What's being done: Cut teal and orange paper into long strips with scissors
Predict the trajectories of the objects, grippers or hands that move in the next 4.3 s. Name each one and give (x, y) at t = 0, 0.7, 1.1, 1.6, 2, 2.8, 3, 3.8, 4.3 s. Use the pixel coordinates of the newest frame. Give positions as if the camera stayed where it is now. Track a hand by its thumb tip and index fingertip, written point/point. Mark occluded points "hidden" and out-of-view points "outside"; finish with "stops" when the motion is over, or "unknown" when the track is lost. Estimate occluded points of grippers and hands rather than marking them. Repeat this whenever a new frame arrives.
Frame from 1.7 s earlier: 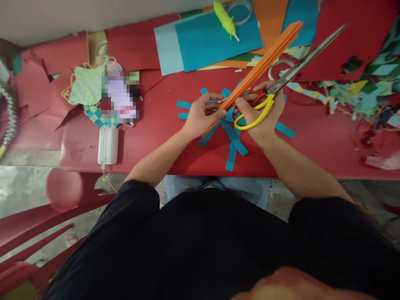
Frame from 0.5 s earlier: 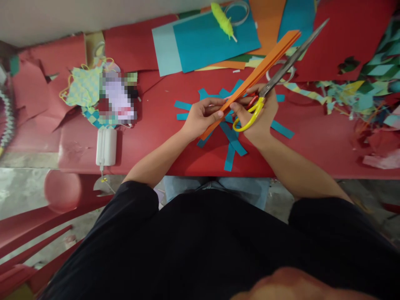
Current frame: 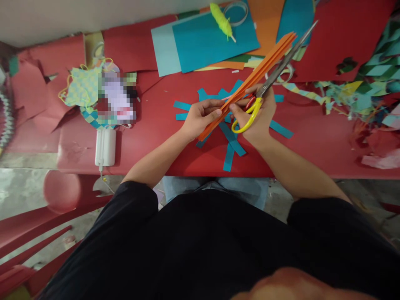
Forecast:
yellow-handled scissors: (264, 89) (262, 88) (254, 86) (252, 84) (257, 82) (257, 82) (253, 85) (219, 127) (218, 127)
accordion-folded orange paper: (246, 85) (231, 90) (226, 87) (219, 91) (216, 97) (216, 90) (217, 90) (161, 73) (170, 74)
left hand: (220, 111)/(223, 104) (218, 106)/(220, 98) (214, 104)/(218, 99) (220, 113)/(215, 95) (217, 110)/(216, 99) (215, 106)/(211, 95) (218, 113)/(213, 94) (158, 71)/(163, 71) (179, 78)/(168, 71)
right hand: (228, 106)/(242, 92) (225, 120)/(241, 100) (224, 123)/(238, 100) (224, 124)/(237, 99) (226, 116)/(242, 95) (227, 113)/(241, 94) (225, 113)/(239, 95) (220, 135)/(214, 135) (219, 136)/(212, 135)

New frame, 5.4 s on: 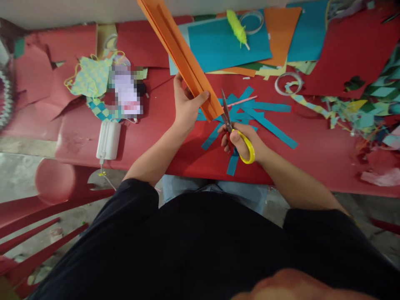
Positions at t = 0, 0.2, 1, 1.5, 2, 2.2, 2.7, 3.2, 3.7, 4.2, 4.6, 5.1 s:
accordion-folded orange paper: (183, 58) (184, 58) (186, 59) (196, 63) (197, 62) (198, 62) (206, 63) (208, 66) (207, 69) (206, 76) (207, 77) (204, 81)
left hand: (207, 89)/(188, 68) (207, 87)/(187, 67) (203, 90)/(190, 68) (212, 98)/(199, 78) (211, 98)/(198, 78) (213, 98)/(200, 79) (220, 101)/(206, 78) (223, 105)/(210, 85) (219, 102)/(209, 88) (218, 99)/(213, 88) (221, 101)/(214, 90) (214, 93)/(210, 88)
right hand: (230, 133)/(219, 133) (230, 131)/(221, 134) (224, 134)/(224, 136) (232, 137)/(222, 134) (223, 131)/(224, 136) (234, 136)/(223, 135) (229, 135)/(224, 132) (228, 132)/(224, 131) (224, 131)/(221, 131) (235, 142)/(216, 124) (227, 135)/(220, 126) (222, 144)/(215, 123)

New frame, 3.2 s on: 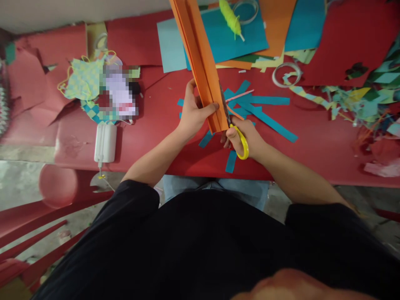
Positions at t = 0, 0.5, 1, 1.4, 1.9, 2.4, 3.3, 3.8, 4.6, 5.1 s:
yellow-handled scissors: (229, 122) (229, 122) (229, 124) (229, 123) (226, 129) (228, 126) (226, 128) (230, 125) stops
accordion-folded orange paper: (200, 62) (198, 64) (198, 72) (199, 73) (196, 77) (203, 80) (200, 79) (206, 87) (208, 95) (208, 95)
left hand: (218, 101)/(203, 81) (213, 99)/(203, 84) (211, 96)/(206, 85) (214, 98)/(208, 86) (206, 90)/(203, 85) (216, 96)/(209, 91) (210, 88)/(205, 87) (216, 95)/(212, 97) stops
right hand: (223, 129)/(220, 129) (219, 128)/(217, 128) (229, 140)/(212, 121) (222, 132)/(215, 123) (217, 142)/(210, 120) (224, 145)/(216, 122) (224, 153)/(210, 118) (223, 140)/(212, 119) (223, 151)/(210, 124) (223, 139)/(208, 123)

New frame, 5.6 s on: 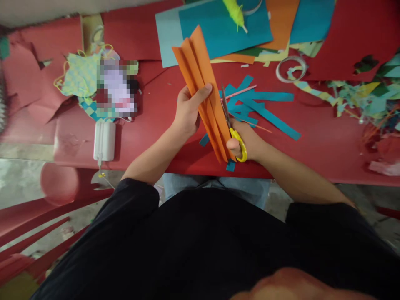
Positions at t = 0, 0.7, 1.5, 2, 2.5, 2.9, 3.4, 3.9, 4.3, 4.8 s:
accordion-folded orange paper: (206, 95) (212, 102) (214, 111) (211, 109) (208, 112) (217, 118) (211, 119) (217, 125) stops
left hand: (205, 76)/(210, 89) (218, 90)/(214, 94) (216, 82)/(212, 94) (214, 83)/(210, 93) (205, 73)/(208, 90) (218, 87)/(215, 97) (210, 82)/(211, 92) (215, 86)/(209, 82) (211, 92)/(208, 84) (211, 88)/(208, 86)
right hand: (227, 148)/(210, 127) (224, 134)/(209, 125) (228, 145)/(220, 134) (220, 134)/(219, 130) (227, 145)/(211, 128) (227, 136)/(212, 131) (223, 134)/(227, 136) (228, 146)/(219, 138) (227, 134)/(227, 136) (229, 143)/(216, 134)

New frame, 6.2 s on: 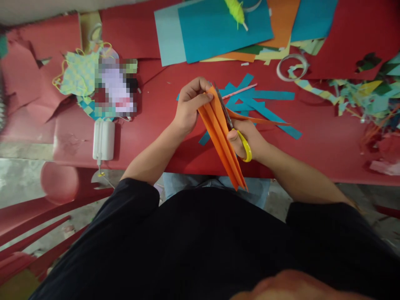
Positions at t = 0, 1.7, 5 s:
yellow-handled scissors: (231, 126) (244, 109) (372, 74)
accordion-folded orange paper: (221, 137) (222, 124) hidden
orange paper strip: (258, 121) (273, 127) (312, 113)
left hand: (215, 89)/(209, 96) (202, 81)/(190, 93) unknown
right hand: (226, 134)/(222, 136) (223, 119)/(234, 116) (316, 88)/(363, 83)

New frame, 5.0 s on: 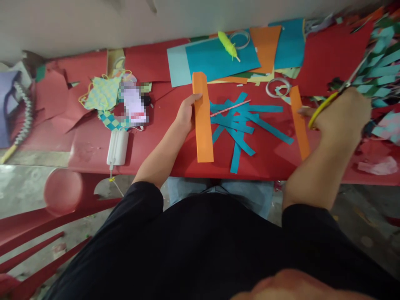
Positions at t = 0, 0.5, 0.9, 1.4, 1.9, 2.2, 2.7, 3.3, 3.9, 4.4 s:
yellow-handled scissors: (339, 92) (318, 93) (244, 115) (220, 116) (218, 114) (216, 117) (220, 113) (217, 115) (234, 93) (269, 84)
accordion-folded orange paper: hidden (197, 120) (189, 113) (181, 107) (181, 105) (182, 106) (183, 106) (183, 108) (190, 118) (194, 118)
orange paper strip: (299, 122) (292, 124) (229, 136) (225, 137) (220, 133) (219, 135) (223, 134) (219, 130) (223, 136) (223, 136)
pile of teal paper strips: (238, 122) (238, 122) (238, 122) (238, 122) (229, 136) (230, 137) (234, 134) (236, 131) (234, 124) (234, 124)
right hand: (299, 102)/(335, 99) (286, 103)/(300, 104) (228, 133)/(234, 122) (219, 129)/(220, 122) (216, 127)/(219, 119) (213, 130)/(215, 121) (215, 129)/(219, 121) (214, 127)/(216, 118) (226, 107)/(235, 99) (258, 84)/(254, 93)

